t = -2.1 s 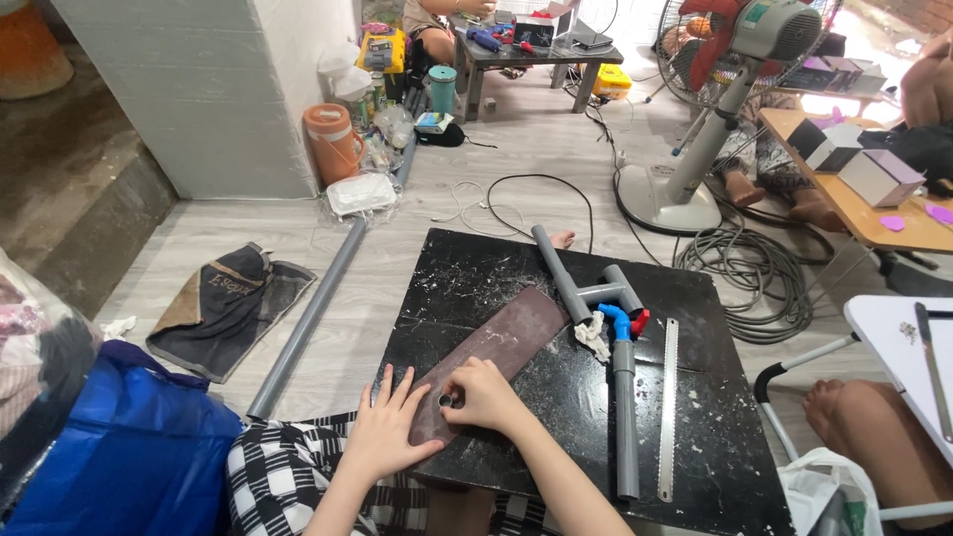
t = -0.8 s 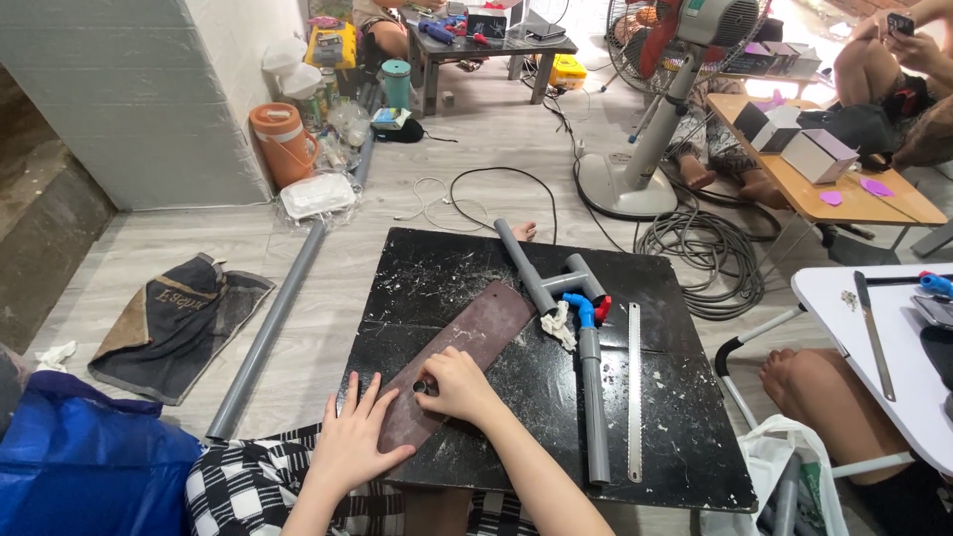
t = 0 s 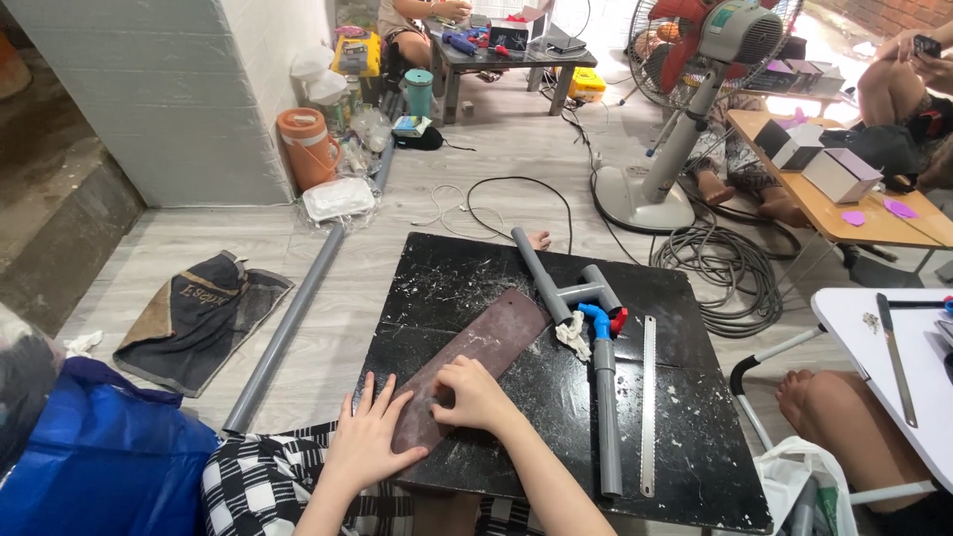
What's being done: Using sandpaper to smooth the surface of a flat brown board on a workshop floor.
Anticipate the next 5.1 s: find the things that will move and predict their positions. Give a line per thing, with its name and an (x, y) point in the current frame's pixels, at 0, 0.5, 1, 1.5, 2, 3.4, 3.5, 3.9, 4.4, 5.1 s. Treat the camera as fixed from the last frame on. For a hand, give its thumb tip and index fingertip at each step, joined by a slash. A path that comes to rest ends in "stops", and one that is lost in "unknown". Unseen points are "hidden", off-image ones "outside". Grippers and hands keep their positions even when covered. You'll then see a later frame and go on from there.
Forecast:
small gray PVC pipe ring: (444, 398) (437, 404) (430, 416) (435, 402) (428, 402) (427, 405) (423, 410) (431, 396) (421, 413) (427, 400)
right hand: (436, 409)/(442, 396) (432, 413)/(439, 406) (423, 423)/(427, 415) (434, 409)/(439, 400) (425, 408)/(427, 399) (423, 412)/(427, 399) (418, 420)/(418, 402) (425, 404)/(426, 388) (414, 419)/(414, 402) (419, 404)/(427, 392)

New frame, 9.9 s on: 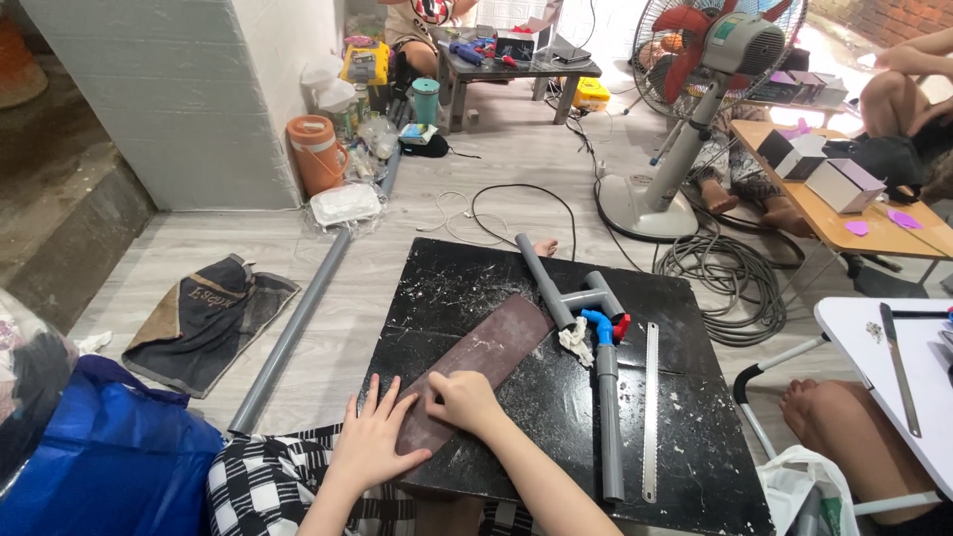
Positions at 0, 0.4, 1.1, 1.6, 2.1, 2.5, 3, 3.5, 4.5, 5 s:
small gray PVC pipe ring: (438, 399) (435, 410) (435, 406) (430, 413) (436, 399) (424, 416) (429, 403) (416, 415) (422, 411) (425, 409)
right hand: (432, 397)/(441, 389) (429, 409)/(433, 403) (427, 415)/(433, 400) (422, 419)/(431, 405) (428, 403)/(435, 391) (417, 422)/(420, 407) (421, 407)/(429, 396) (414, 421)/(413, 402) (415, 426)/(420, 414) (420, 412)/(425, 400)

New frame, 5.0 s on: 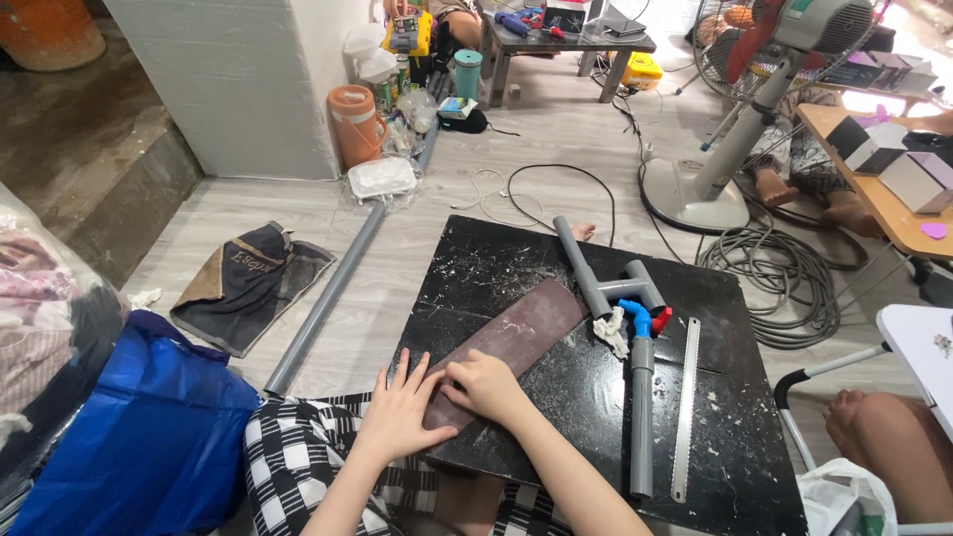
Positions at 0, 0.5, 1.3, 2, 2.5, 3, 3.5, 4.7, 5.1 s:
small gray PVC pipe ring: (454, 386) (450, 390) (450, 392) (448, 393) (454, 386) (455, 381) (446, 397) (448, 389) (469, 363)
right hand: (449, 388)/(454, 377) (446, 392)/(448, 379) (447, 396)/(446, 381) (443, 398)/(446, 380) (447, 391)/(452, 377) (447, 385)/(455, 373) (441, 404)/(444, 387) (442, 397)/(444, 380) (460, 368)/(468, 358)

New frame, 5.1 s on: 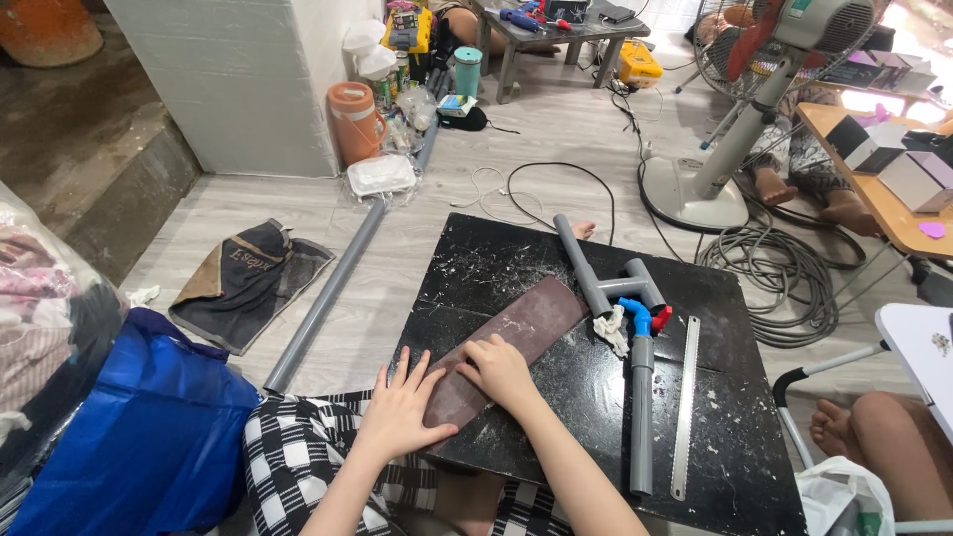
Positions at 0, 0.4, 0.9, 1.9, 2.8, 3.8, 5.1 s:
small gray PVC pipe ring: (469, 362) (489, 344) hidden hidden hidden hidden hidden
right hand: (460, 368)/(468, 358) (480, 348)/(491, 338) (447, 383)/(455, 373) (467, 357)/(477, 350) (446, 395)/(449, 378) (447, 390)/(453, 375) (456, 379)/(467, 369)

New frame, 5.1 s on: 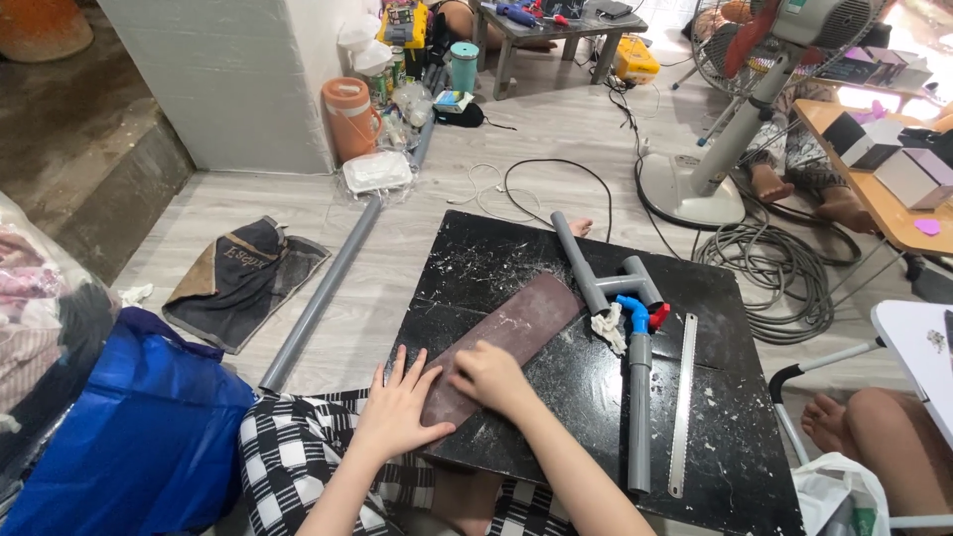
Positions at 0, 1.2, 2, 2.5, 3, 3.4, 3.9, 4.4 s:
right hand: (453, 378)/(463, 368) (445, 395)/(452, 383) (429, 413)/(435, 399) (460, 375)/(470, 363) (461, 369)/(474, 359) (435, 405)/(444, 392) (474, 355)/(487, 349) (450, 382)/(460, 373)

